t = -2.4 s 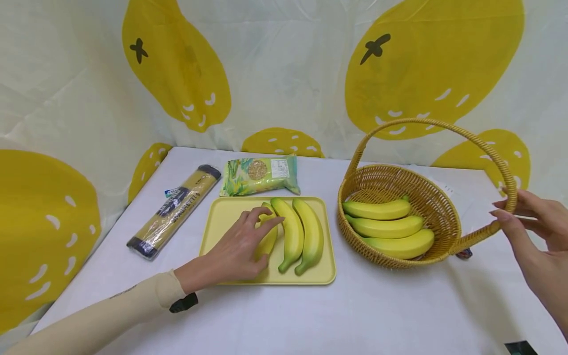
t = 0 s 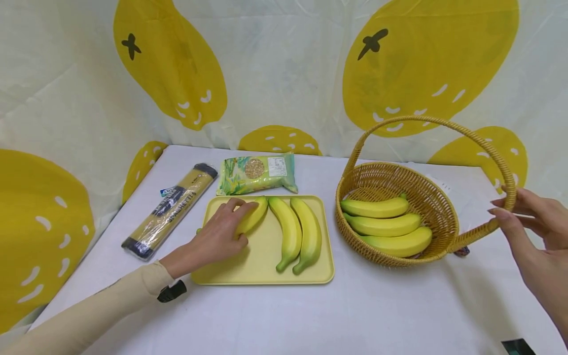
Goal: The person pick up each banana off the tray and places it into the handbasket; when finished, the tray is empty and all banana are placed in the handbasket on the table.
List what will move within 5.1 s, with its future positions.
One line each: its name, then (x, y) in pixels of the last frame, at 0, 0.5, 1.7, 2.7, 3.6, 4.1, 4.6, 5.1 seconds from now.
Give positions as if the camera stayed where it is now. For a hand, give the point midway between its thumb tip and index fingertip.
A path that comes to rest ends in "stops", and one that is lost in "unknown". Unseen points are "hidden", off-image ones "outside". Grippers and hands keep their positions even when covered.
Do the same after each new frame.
yellow banana: (240, 225) (239, 223) (261, 213) (293, 209) (330, 201) (356, 192) (382, 191) (389, 193)
left hand: (254, 221) (253, 219) (277, 210) (309, 209) (350, 200) (376, 192) (405, 192) (414, 196)

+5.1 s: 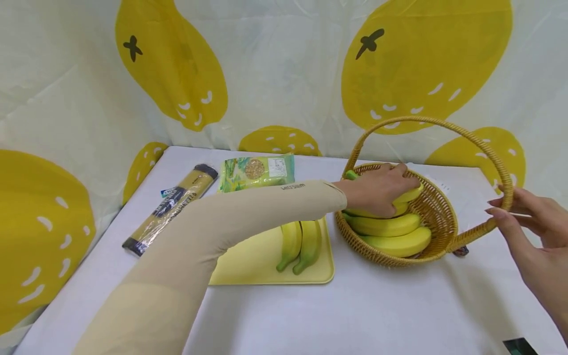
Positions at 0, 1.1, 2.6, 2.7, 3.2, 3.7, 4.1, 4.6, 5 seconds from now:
yellow banana: (388, 193) (376, 194) stops
yellow banana: (291, 234) (291, 234) (291, 234) (291, 234) (291, 234) (288, 235) (275, 237) (262, 232) (253, 228)
left hand: (413, 196) (407, 188) (341, 199) (335, 207) (317, 228) (303, 235) (287, 237) (272, 227) (262, 222)

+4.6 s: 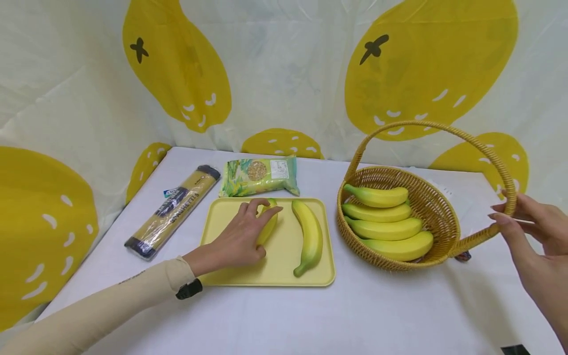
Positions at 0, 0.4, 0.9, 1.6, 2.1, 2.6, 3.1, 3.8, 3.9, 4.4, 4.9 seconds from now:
yellow banana: (265, 232) (256, 228) (254, 226) (261, 223) (277, 218) (300, 217) (326, 220) (360, 222) (362, 223) (380, 227) (397, 230)
left hand: (274, 228) (264, 223) (266, 223) (274, 220) (290, 216) (315, 219) (343, 222) (376, 223) (378, 225) (394, 228) (420, 231)

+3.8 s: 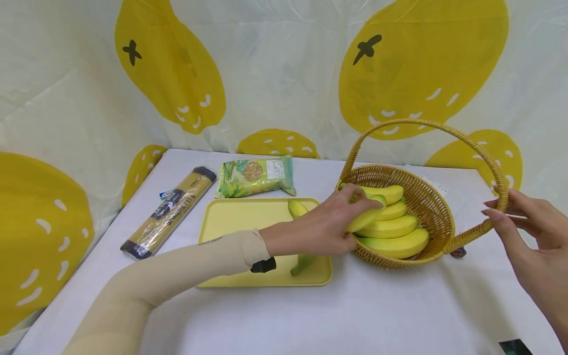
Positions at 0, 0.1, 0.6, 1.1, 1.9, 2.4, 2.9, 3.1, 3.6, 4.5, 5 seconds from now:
yellow banana: (354, 221) (356, 222) (374, 226) (392, 228) (402, 235) (396, 234) stops
yellow banana: (303, 215) (303, 215) (303, 215) (303, 215) (303, 215) (303, 215) (303, 215) (303, 215) (305, 224) (309, 237) (285, 234)
left hand: (370, 222) (373, 224) (389, 227) (415, 229) (434, 236) (425, 233) (395, 225) (379, 228) (339, 227) (323, 239) (291, 232)

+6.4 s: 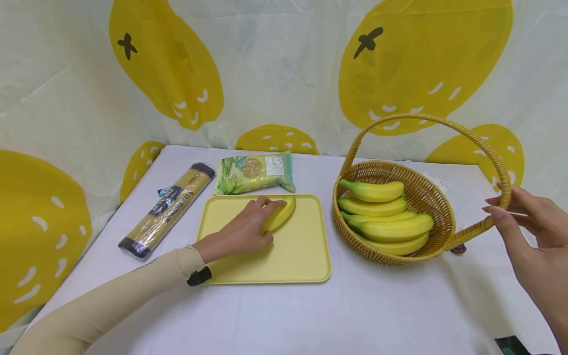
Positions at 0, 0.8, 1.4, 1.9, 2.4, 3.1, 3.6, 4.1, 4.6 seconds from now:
yellow banana: (272, 221) (278, 216) (298, 215) (323, 213) (357, 210) (390, 212) (397, 212) (397, 213) (385, 210)
left hand: (281, 219) (292, 216) (313, 215) (338, 214) (371, 210) (405, 214) (416, 212) (419, 213) (414, 211)

